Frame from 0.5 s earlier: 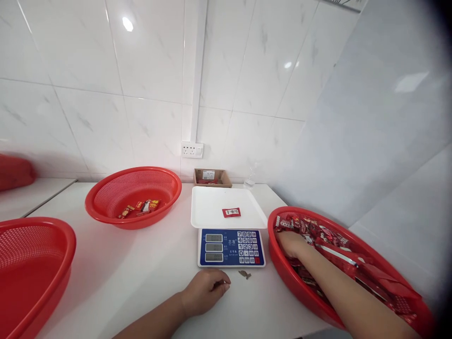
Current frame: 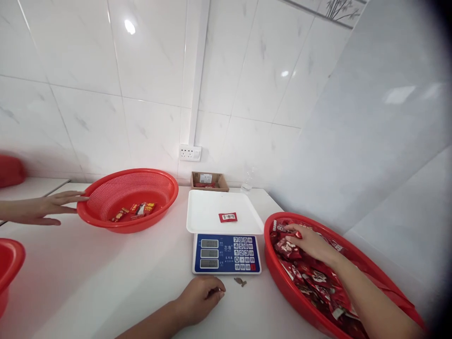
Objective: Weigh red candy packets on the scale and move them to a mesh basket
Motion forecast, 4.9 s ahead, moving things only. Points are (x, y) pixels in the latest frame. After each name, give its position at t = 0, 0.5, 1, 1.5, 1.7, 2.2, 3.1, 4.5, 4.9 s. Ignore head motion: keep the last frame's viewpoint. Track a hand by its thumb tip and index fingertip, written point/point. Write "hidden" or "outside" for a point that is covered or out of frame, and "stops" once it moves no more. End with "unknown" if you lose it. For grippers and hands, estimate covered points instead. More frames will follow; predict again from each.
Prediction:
red patterned candy packet: hidden hidden hidden hidden (301, 229) (212, 284) (207, 275) hidden (217, 214)
red candy packet with white lettering: hidden hidden hidden hidden hidden (239, 287) (243, 303) hidden (244, 214)
left hand: (221, 292)/(226, 295) (221, 291)/(226, 294) (221, 292)/(226, 296) (221, 293)/(227, 296) (222, 293)/(227, 296) (217, 277)/(225, 280) (210, 268)/(223, 286) (216, 276)/(222, 291) (216, 275)/(222, 290)
right hand: (288, 236)/(283, 232) (297, 223)/(299, 233) (306, 228)/(306, 235) (315, 227)/(313, 234) (314, 224)/(310, 230) (230, 265)/(234, 282) (225, 272)/(230, 289) unknown

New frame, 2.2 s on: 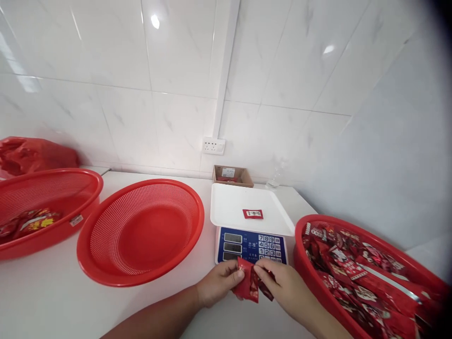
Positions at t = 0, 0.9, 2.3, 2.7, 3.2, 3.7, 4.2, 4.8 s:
red patterned candy packet: (246, 281) (241, 270) hidden (245, 210) stops
red candy packet with white lettering: (266, 285) (268, 302) hidden (271, 211) (276, 209) (254, 206) (258, 208) (258, 208)
left hand: (243, 271)/(251, 276) (236, 261)/(248, 281) (242, 270)/(247, 285) (242, 269)/(247, 285) (246, 274)/(248, 288) stops

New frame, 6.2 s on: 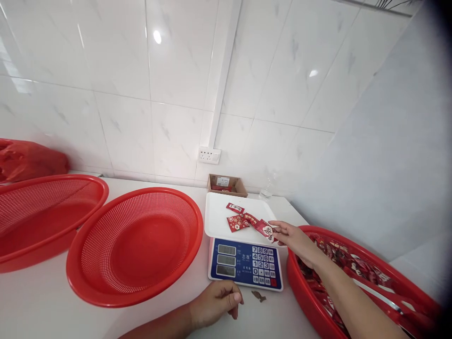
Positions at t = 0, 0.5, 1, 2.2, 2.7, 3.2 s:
red candy packet with white emblem: (266, 230) (255, 227) hidden (248, 222) stops
small red candy: hidden hidden hidden hidden (305, 227) (235, 201)
right hand: (272, 233)/(266, 224) (260, 227)/(257, 224) (237, 220)/(237, 208) unknown

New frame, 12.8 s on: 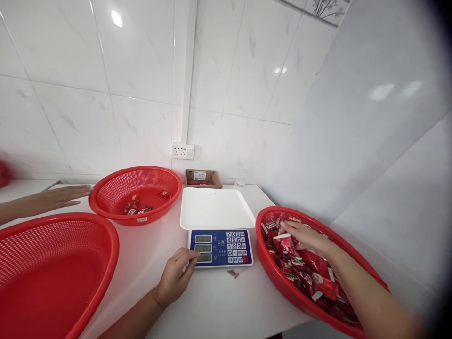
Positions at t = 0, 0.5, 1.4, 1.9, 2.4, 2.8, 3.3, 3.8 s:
handful of red candy packets: hidden hidden (288, 259) (275, 216) (223, 205) (222, 210) (222, 212) (217, 213)
right hand: (279, 225)/(281, 235) (276, 258)/(260, 239) (285, 263)/(275, 252) (267, 209)/(266, 206) (218, 194)/(217, 191) (227, 191)/(226, 188) (227, 202)/(227, 196) (216, 213)/(215, 204)

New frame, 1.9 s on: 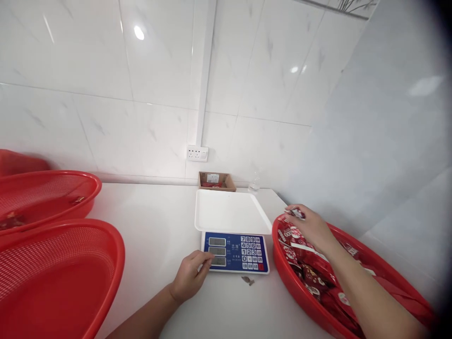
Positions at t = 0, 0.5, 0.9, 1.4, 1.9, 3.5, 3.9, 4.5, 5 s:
handful of red candy packets: (295, 222) (237, 208) (236, 213) (235, 215) (230, 216) (236, 212) stops
red mesh basket: (55, 282) (55, 282) (55, 282) (55, 282) (55, 282) (23, 308) (82, 281) (146, 215) (146, 215)
left hand: (208, 260)/(214, 259) (207, 260)/(214, 259) (206, 260)/(213, 259) (206, 260)/(213, 260) (207, 262)/(214, 260) (119, 289)/(123, 260) (152, 267)/(163, 245) (216, 286)/(224, 273) (227, 286)/(229, 281)
right hand: (286, 214)/(284, 212) (232, 196)/(231, 194) (242, 194)/(240, 191) (241, 206)/(241, 199) (230, 216)/(229, 207) (275, 212)/(273, 208) (276, 211)/(274, 208) (274, 214)/(270, 208) (298, 256)/(289, 243)

